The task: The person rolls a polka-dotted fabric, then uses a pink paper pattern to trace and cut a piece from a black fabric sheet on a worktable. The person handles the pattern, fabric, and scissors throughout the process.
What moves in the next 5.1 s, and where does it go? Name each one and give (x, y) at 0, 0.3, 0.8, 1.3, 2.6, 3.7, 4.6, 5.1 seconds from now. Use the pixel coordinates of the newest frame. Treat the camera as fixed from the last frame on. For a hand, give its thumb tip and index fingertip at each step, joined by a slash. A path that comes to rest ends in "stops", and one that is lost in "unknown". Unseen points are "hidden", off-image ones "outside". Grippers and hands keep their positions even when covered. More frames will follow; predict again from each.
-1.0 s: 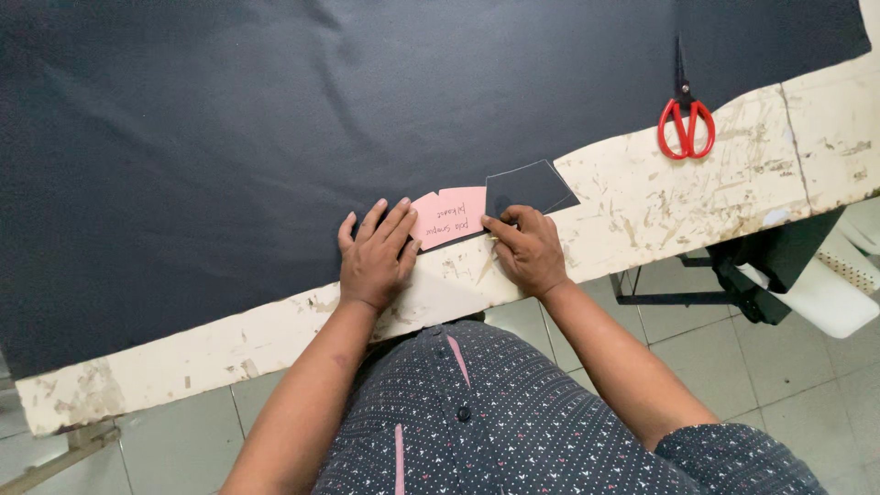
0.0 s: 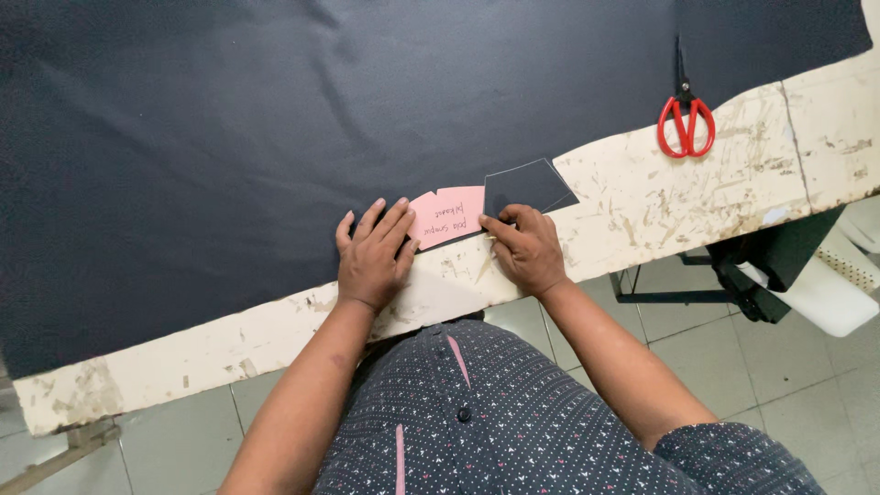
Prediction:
thin gold marking pen: hidden hidden hidden hidden (432, 193) (480, 174) (494, 225) (485, 230)
left hand: (414, 242)/(412, 214) (414, 239)/(412, 212) (455, 256)/(456, 224) (475, 264)/(473, 247) (460, 261)/(457, 245) (461, 255)/(460, 236) (448, 234)/(463, 228) (451, 195)/(457, 203)
right hand: (497, 241)/(483, 222) (497, 239)/(482, 220) (492, 240)/(482, 218) (416, 227)/(418, 225) (420, 193)/(425, 189) (473, 175)/(476, 174) (496, 228)/(499, 222) (476, 235)/(477, 230)

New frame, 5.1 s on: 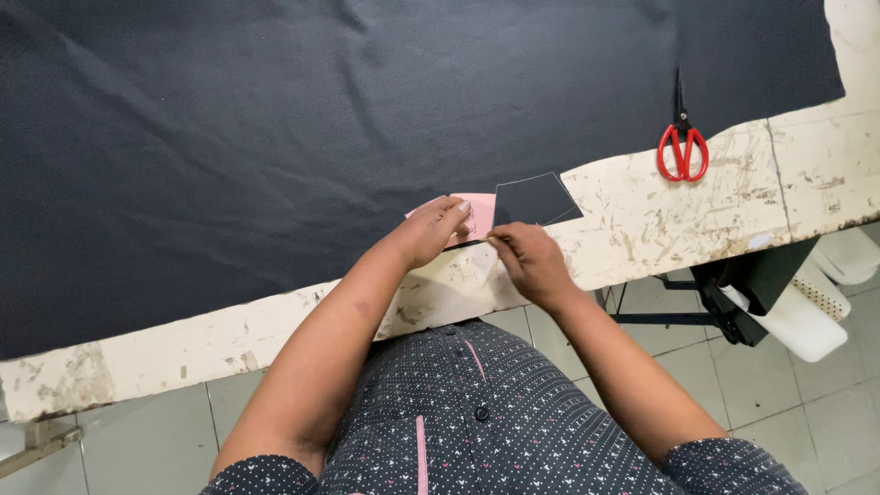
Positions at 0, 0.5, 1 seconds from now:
thin gold marking pen: (496, 238) (472, 246) (513, 234)
left hand: (465, 203)/(467, 211) (462, 228)/(464, 219) (427, 234)/(414, 204)
right hand: (488, 243)/(489, 238) (471, 248)/(470, 250) (512, 240)/(504, 225)

